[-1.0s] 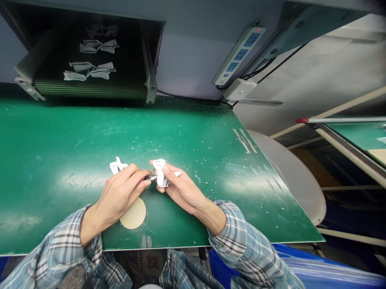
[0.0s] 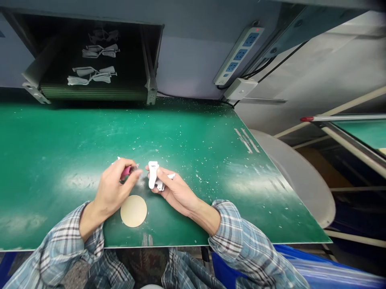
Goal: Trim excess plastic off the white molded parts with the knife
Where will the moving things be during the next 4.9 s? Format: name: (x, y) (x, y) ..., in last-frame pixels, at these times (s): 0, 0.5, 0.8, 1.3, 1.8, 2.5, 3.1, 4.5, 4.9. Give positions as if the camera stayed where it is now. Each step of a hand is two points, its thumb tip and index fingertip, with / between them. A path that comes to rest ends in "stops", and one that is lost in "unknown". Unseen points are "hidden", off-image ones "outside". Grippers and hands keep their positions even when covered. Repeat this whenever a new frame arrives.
pink craft knife: (127, 172) (126, 171) (139, 169) (139, 173) (142, 177) (125, 178) (124, 183) (128, 185) (118, 176)
white molded part: (153, 174) (147, 176) (151, 170) (149, 174) (149, 175) (149, 176) (146, 181) (146, 186) (143, 174)
white molded part: (165, 181) (163, 187) (163, 185) (163, 187) (166, 184) (164, 188) (165, 190) (163, 193) (171, 185)
left hand: (138, 170)/(135, 168) (137, 171)/(139, 162) (135, 170)/(136, 176) (152, 186)/(139, 179) (153, 188)/(139, 184) (144, 177)/(142, 168) (144, 176)/(147, 170) (147, 180)/(151, 176) (136, 168)/(137, 168)
right hand: (156, 169)/(145, 170) (153, 174)/(144, 171) (155, 173)/(146, 169) (154, 175)/(144, 171) (154, 177)/(146, 173) (155, 175)/(143, 174) (151, 179)/(141, 177) (148, 183)/(140, 184) (151, 179)/(146, 172)

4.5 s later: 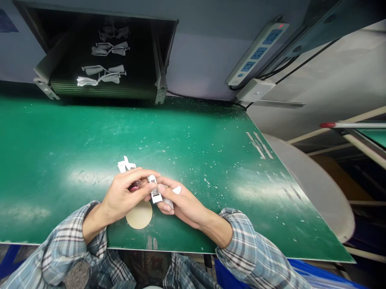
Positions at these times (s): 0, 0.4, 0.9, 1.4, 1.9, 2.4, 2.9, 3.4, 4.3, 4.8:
pink craft knife: (135, 186) (126, 176) (137, 183) (135, 184) (134, 187) (121, 174) (123, 177) stops
white molded part: (154, 189) (152, 176) (160, 181) (158, 183) (156, 180) (145, 173) (146, 175) (150, 172) (153, 173) (153, 173)
white molded part: (172, 197) (181, 189) (186, 192) (184, 191) (181, 189) (177, 179) (178, 179) (179, 183) stops
left hand: (155, 183)/(160, 178) (144, 169)/(145, 169) (152, 180)/(151, 178) (151, 181)/(154, 179) (154, 182)/(150, 179) (140, 163)/(143, 167) (140, 163)/(141, 164) (142, 166)/(138, 165) (146, 166)/(145, 167) (145, 166)/(145, 168)
right hand: (157, 185)/(147, 185) (159, 181)/(153, 173) (159, 189)/(156, 174) (157, 190)/(155, 175) (157, 189)/(153, 172) (181, 160)/(163, 165) (170, 177)/(162, 167) (170, 179)/(159, 169) (170, 183)/(158, 171) (169, 184)/(158, 171)

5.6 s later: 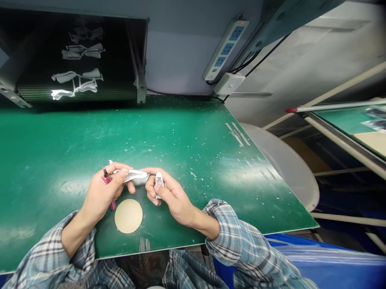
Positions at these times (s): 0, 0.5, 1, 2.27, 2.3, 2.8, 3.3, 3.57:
pink craft knife: (108, 181) (119, 187) (108, 169) (115, 192) (115, 192) (96, 179) (118, 182) (115, 200)
white molded part: (136, 175) (150, 183) (153, 165) (152, 168) stops
white molded part: (159, 184) (162, 175) (160, 169) (160, 166) stops
white molded part: (105, 171) (105, 171) (111, 175) (134, 188) (134, 188) (141, 191) (143, 187) (174, 217)
white molded part: (111, 168) (111, 168) (111, 168) (111, 168) (111, 168) (114, 169) (130, 178) (185, 211)
left hand: (127, 168)/(130, 171) (135, 181)/(133, 179) (114, 170)/(113, 171) (133, 187)/(134, 181) (133, 187)/(134, 181) (106, 173)/(119, 159) (127, 182)/(129, 178) (132, 217)/(137, 202)
right hand: (153, 182)/(140, 172) (151, 173)/(146, 177) (151, 167)/(153, 172) (138, 191)/(131, 177) (138, 192)/(131, 178) (140, 189)/(136, 182) (136, 189)/(133, 168) (172, 210)/(163, 187)

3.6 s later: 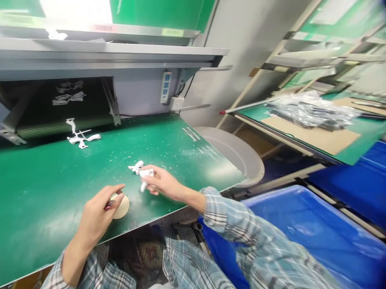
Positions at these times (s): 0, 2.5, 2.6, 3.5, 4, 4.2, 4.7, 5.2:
pink craft knife: (109, 204) (54, 194) (50, 202) (58, 197) stops
white molded part: (133, 169) (60, 184) (70, 181) (75, 177) (112, 185) (118, 184) (123, 183) (125, 183)
white molded part: (139, 165) (139, 165) (139, 165) (130, 172) (135, 184) (138, 181) (137, 184) (137, 187)
left hand: (121, 195)/(124, 187) (62, 188)/(65, 182) (67, 189)/(72, 182) (74, 181)/(81, 180) (110, 182)/(113, 181) (116, 184)/(119, 181) (120, 182)/(123, 184) (122, 182)/(124, 187)
right hand: (142, 178)/(139, 172) (159, 166)/(154, 164) (113, 175)/(109, 172) (118, 175)/(118, 174) (128, 174)/(120, 179) (130, 171)/(122, 177) (130, 173)/(122, 176) (129, 175)/(124, 177)

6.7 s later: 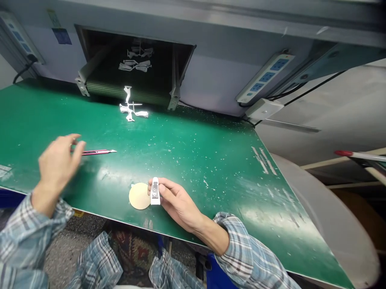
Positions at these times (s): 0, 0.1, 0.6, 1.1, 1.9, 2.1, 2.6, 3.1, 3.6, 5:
white molded part: (155, 191) (155, 193) (128, 185) (138, 186) hidden hidden hidden hidden hidden (143, 193)
left hand: (91, 146)/(88, 142) (122, 172)/(125, 158) (132, 188)/(132, 177) (136, 197)/(140, 190) (138, 199)/(143, 196) (140, 197)/(143, 194) (141, 195)/(144, 192) (143, 195)/(145, 193) (143, 197)/(145, 195) (148, 194)/(150, 195)
right hand: (158, 185)/(149, 184) (158, 186)/(149, 184) (162, 176)/(155, 172) (159, 182)/(151, 176) (158, 184)/(150, 176) (160, 182)/(151, 174) (161, 180)/(153, 171) (160, 181)/(152, 172) (162, 181)/(152, 172) (162, 185)/(154, 175)

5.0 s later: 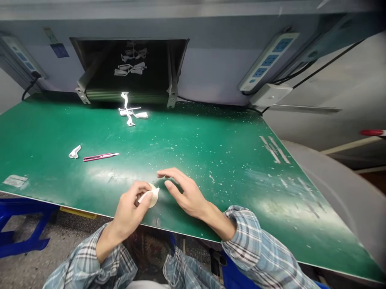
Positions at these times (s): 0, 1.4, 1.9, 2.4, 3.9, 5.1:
white molded part: (148, 193) outside hidden hidden hidden hidden
white molded parts on a runner: (129, 112) (129, 112) (129, 112) (144, 127) (159, 167) (161, 172)
right hand: (166, 184)/(157, 176) outside unknown

